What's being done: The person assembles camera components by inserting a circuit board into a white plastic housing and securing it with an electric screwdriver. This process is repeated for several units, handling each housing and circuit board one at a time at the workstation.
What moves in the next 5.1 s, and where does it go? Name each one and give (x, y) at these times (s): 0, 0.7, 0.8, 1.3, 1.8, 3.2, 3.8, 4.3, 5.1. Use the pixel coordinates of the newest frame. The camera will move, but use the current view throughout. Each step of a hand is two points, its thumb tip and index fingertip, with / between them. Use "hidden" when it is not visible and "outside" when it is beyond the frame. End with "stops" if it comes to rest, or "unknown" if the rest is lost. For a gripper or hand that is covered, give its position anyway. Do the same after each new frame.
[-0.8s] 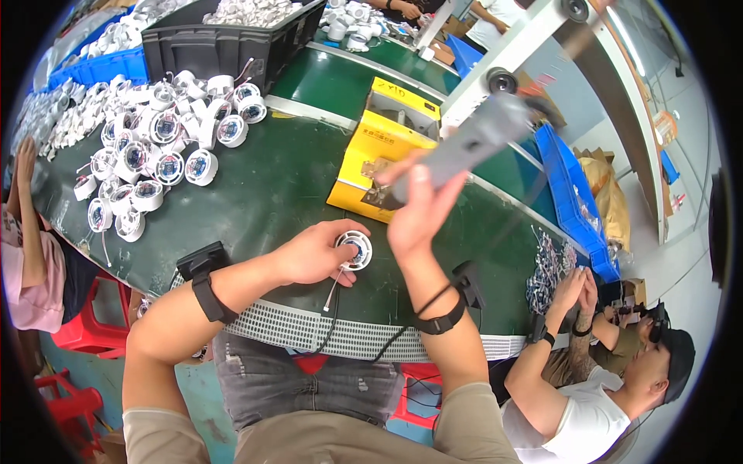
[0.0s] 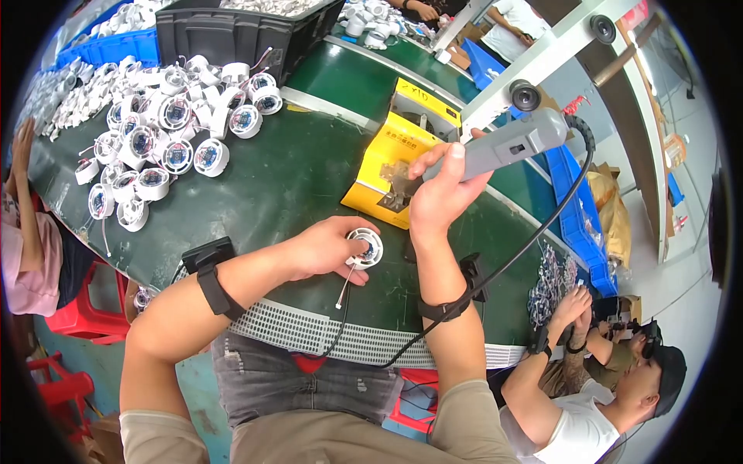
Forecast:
gray electric screwdriver: (497, 150) (496, 158) (490, 175) (479, 199) (471, 197) (426, 163) stops
round white camera housing with wire: (362, 248) (364, 247) (363, 246) (363, 246) (363, 246) (270, 131) stops
round white camera housing with wire: hidden hidden hidden hidden hidden (533, 265) (452, 230) (371, 246) (377, 259)
left hand: (369, 245)/(379, 238) (371, 243)/(380, 237) (370, 243)/(379, 237) (372, 242)/(379, 238) (369, 241)/(377, 238) (296, 171)/(283, 171) (361, 233)/(370, 219) (374, 252)/(389, 221) (375, 270)/(391, 239)
right hand: (459, 143)/(472, 128) (458, 153)/(470, 138) (458, 171)/(468, 151) (443, 198)/(451, 172) (434, 199)/(439, 174) (502, 203)/(518, 206) (430, 241)/(467, 207) (369, 269)/(387, 234) (393, 263)/(398, 259)

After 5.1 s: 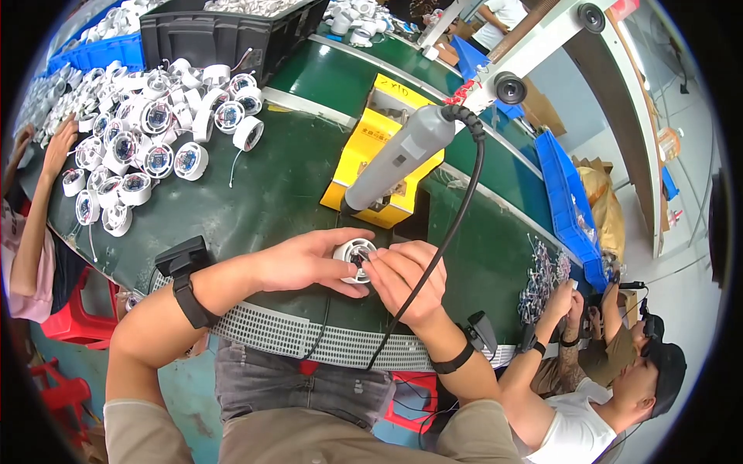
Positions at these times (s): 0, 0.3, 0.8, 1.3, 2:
gray electric screwdriver: (397, 159) (397, 159) (397, 159) (397, 159) (493, 158)
round white camera housing with wire: (356, 260) (352, 261) (349, 266) (347, 262) (340, 247)
left hand: (355, 271)/(372, 239) (355, 268)/(373, 242) (355, 264)/(371, 253) (351, 259)/(366, 252) (348, 245)/(361, 237)
right hand: (374, 264)/(377, 260) (360, 277)/(367, 264) (358, 275)/(371, 245) (354, 269)/(363, 242) (481, 153)/(482, 123)

